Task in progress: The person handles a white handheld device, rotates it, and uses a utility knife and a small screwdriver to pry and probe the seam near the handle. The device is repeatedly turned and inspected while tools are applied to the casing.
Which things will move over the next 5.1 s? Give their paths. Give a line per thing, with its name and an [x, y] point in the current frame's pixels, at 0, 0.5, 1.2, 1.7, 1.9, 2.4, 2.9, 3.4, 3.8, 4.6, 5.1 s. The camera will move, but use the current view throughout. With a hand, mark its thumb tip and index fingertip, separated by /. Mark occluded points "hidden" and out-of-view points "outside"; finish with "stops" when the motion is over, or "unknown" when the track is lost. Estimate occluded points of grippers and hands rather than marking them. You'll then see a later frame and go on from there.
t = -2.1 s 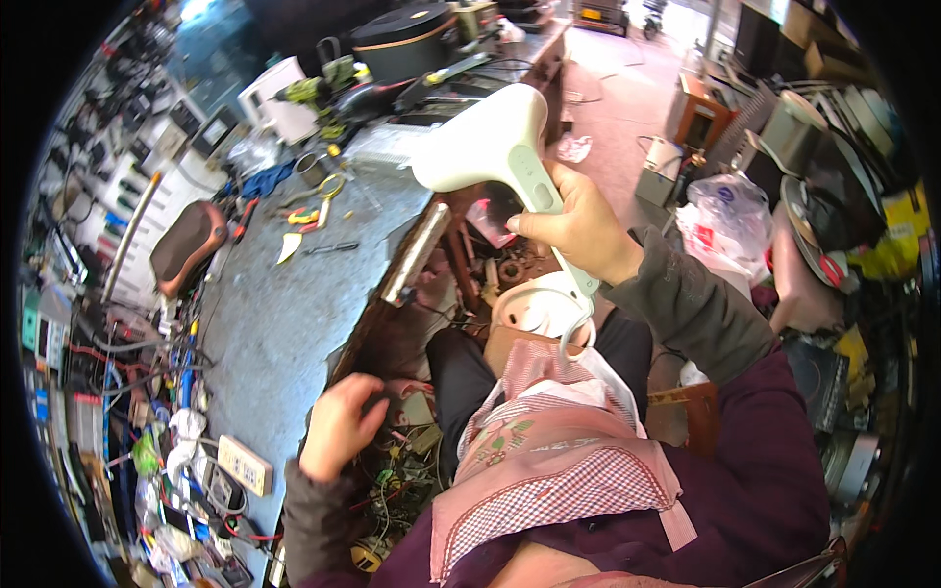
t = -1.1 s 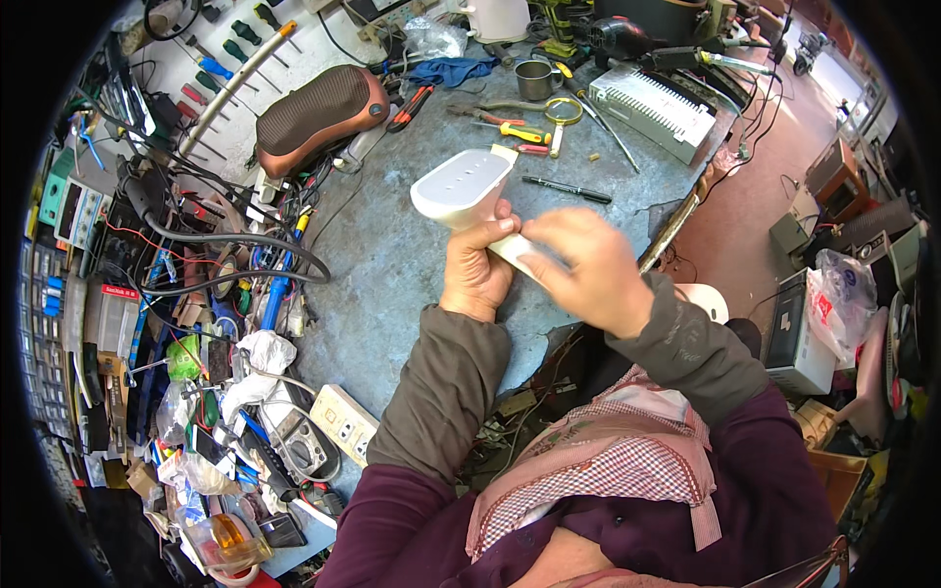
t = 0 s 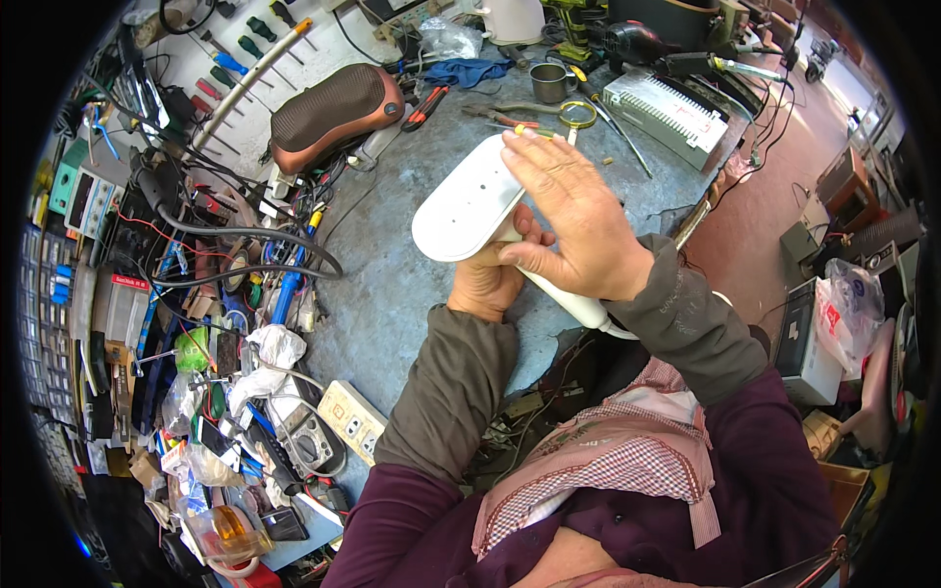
white handheld garment steamer: [488, 223] [498, 222] [615, 189] [848, 187] hidden hidden hidden hidden [679, 131] [488, 222] [492, 217]
left hand: [522, 246]/[513, 180] [519, 230]/[511, 186] [587, 259]/[579, 187] [553, 251]/[558, 225] [561, 247]/[567, 223] [783, 391]/[805, 355] [781, 150]/[764, 183] [658, 375]/[687, 343] [701, 275]/[669, 216] [512, 262]/[513, 218] [520, 254]/[521, 216]
right hand: [502, 257]/[508, 155] [582, 309]/[587, 256] [638, 300]/[637, 281] unknown

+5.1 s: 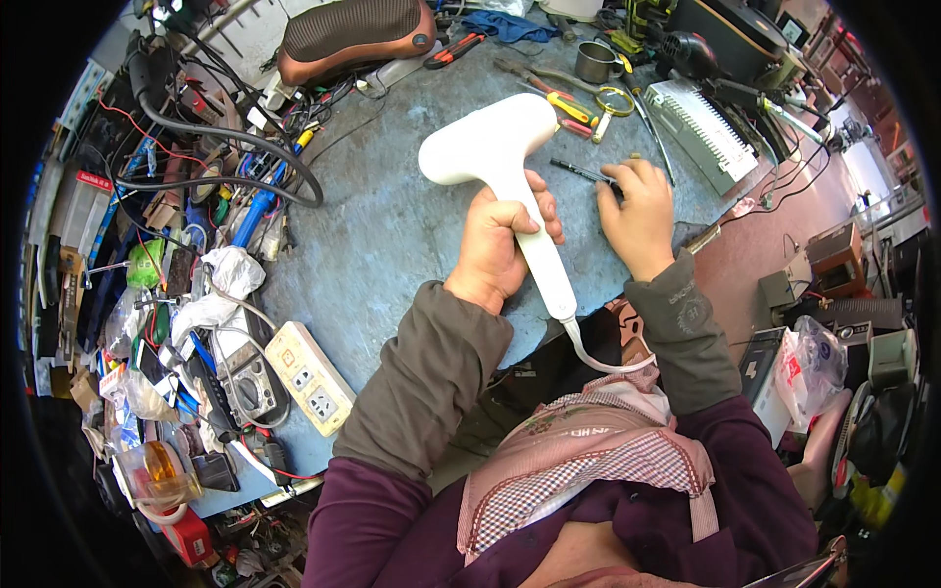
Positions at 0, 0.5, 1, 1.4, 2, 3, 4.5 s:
left hand: [526, 224]/[536, 183] [520, 209]/[524, 178] [520, 208]/[525, 180] [471, 161]/[522, 186] [481, 166]/[533, 193] [456, 161]/[519, 185] [525, 170]/[522, 191]
right hand: [603, 185]/[604, 169] [568, 299]/[559, 272] [570, 297]/[559, 273] [570, 299]/[562, 276] [570, 308]/[563, 280] [566, 298]/[558, 269] [584, 274]/[567, 267]

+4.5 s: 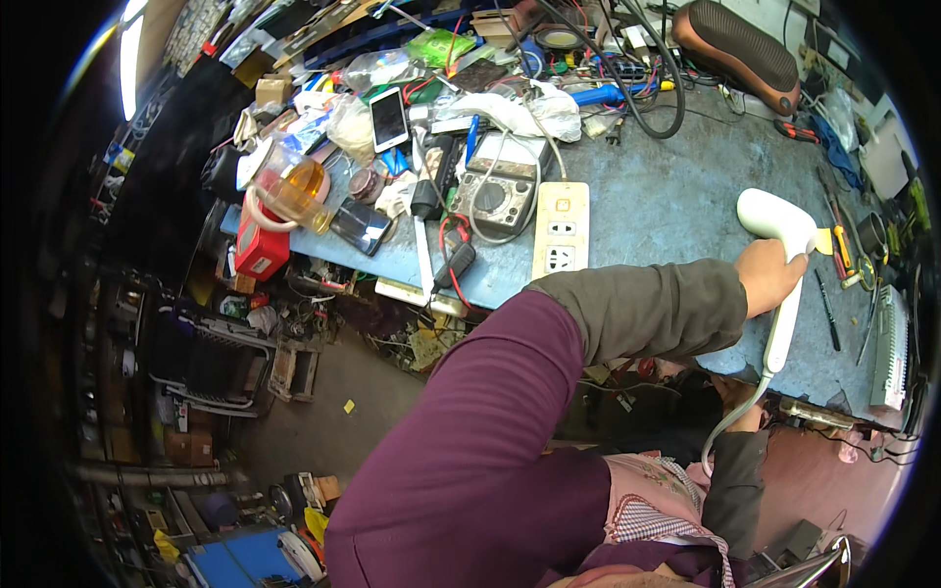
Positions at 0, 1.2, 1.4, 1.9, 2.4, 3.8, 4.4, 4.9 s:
white handheld garment steamer: [791, 250] [764, 256] [766, 251] [768, 259] [772, 258] [765, 256] stops
orange and black utility knife: [795, 131] [795, 131] [795, 131] [795, 131] [788, 138] [785, 281] [853, 329] [856, 306]
left hand: [799, 263]/[781, 276] [773, 292]/[760, 271] [777, 289]/[764, 267] [785, 293]/[770, 274] [784, 294]/[768, 280] [776, 275]/[780, 273] [766, 223]/[772, 257] [754, 217]/[772, 259]
right hand: [747, 376]/[740, 360] [745, 423]/[742, 415] [741, 386]/[731, 379] [835, 255]/[831, 245] [769, 137]/[795, 132] [790, 299]/[790, 278] [840, 327]/[874, 296] [825, 263]/[823, 251]

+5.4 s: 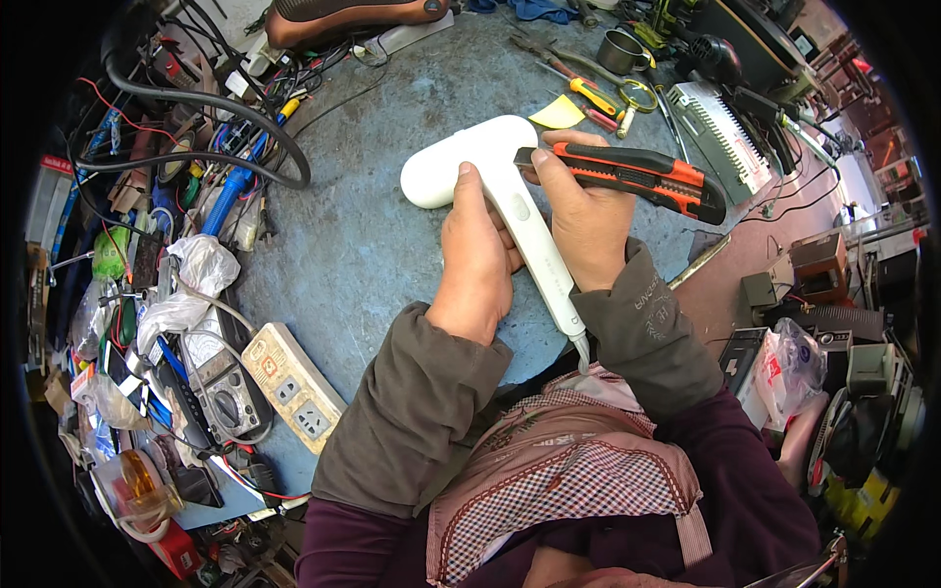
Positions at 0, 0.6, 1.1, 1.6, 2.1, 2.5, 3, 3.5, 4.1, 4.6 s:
orange and black utility knife: [625, 175] [624, 183] [625, 171] [682, 208] [691, 333] [669, 341] [664, 340] [632, 414] [610, 424] [655, 364]
left hand: [465, 168]/[514, 174] [465, 168]/[514, 173] [468, 166]/[519, 178] [458, 161]/[513, 174] [521, 183]/[520, 204] [537, 208]/[526, 214] [547, 208]/[536, 216] stops
right hand: [535, 158]/[542, 139] [531, 162]/[540, 142] [534, 156]/[541, 147] [608, 173]/[605, 153] [614, 325]/[618, 301] [580, 326]/[594, 301] [582, 327]/[594, 299] [571, 350]/[581, 341] [576, 363]/[572, 357] [576, 331]/[586, 326]

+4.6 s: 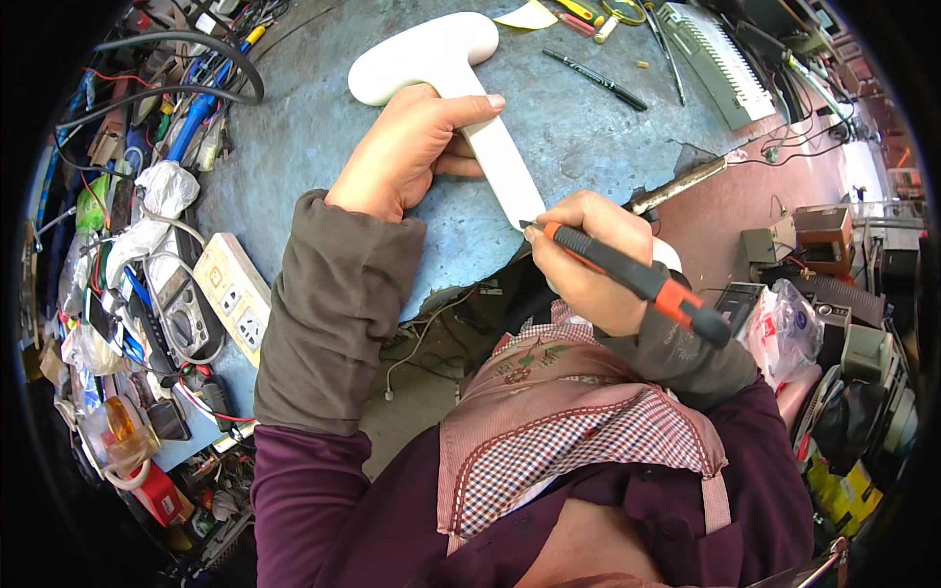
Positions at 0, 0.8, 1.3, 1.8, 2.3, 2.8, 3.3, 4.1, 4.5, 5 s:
white handheld garment steamer: [457, 85] [456, 86] [458, 85] [453, 99] [459, 96] [459, 90] [463, 87] [483, 78] [459, 81] [462, 89]
orange and black utility knife: [625, 273] [570, 345] [681, 288] [635, 369] [647, 305] [618, 288] [638, 313] hidden hidden hidden
left hand: [500, 100]/[495, 113] [499, 100]/[496, 115] [497, 91]/[492, 107] [474, 87]/[469, 92] [487, 108]/[482, 105] [490, 116]/[493, 122] [503, 115]/[509, 122] [537, 118]/[539, 113] [513, 115]/[516, 111] [516, 123]/[517, 125]
right hand: [535, 233]/[547, 227] [534, 266]/[531, 261] [586, 234]/[597, 214] [608, 361]/[609, 316] [646, 236]/[612, 205] [589, 217]/[588, 228] [589, 206]/[591, 208] [614, 200]/[618, 202] [599, 196]/[599, 191] [606, 212]/[614, 215]

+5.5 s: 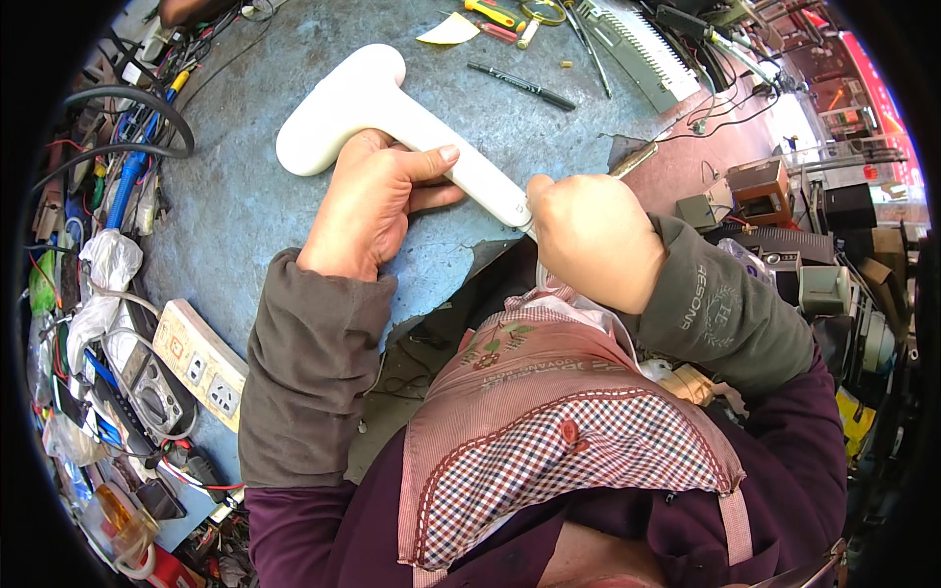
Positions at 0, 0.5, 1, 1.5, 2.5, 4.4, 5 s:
orange and black utility knife: hidden [562, 220] [561, 223] [603, 262] [585, 271] hidden [570, 298]
left hand: [452, 149]/[451, 142] [446, 141]/[449, 141] [444, 145]/[447, 143] [439, 143]/[439, 136] [442, 145]/[443, 144] [434, 148]/[430, 138] [426, 144]/[427, 136]
right hand: [538, 216]/[552, 216] [533, 201]/[537, 212] [530, 202]/[537, 211] [549, 202]/[537, 209] [543, 214]/[539, 212] [533, 220]/[542, 221] [516, 222]/[508, 238]

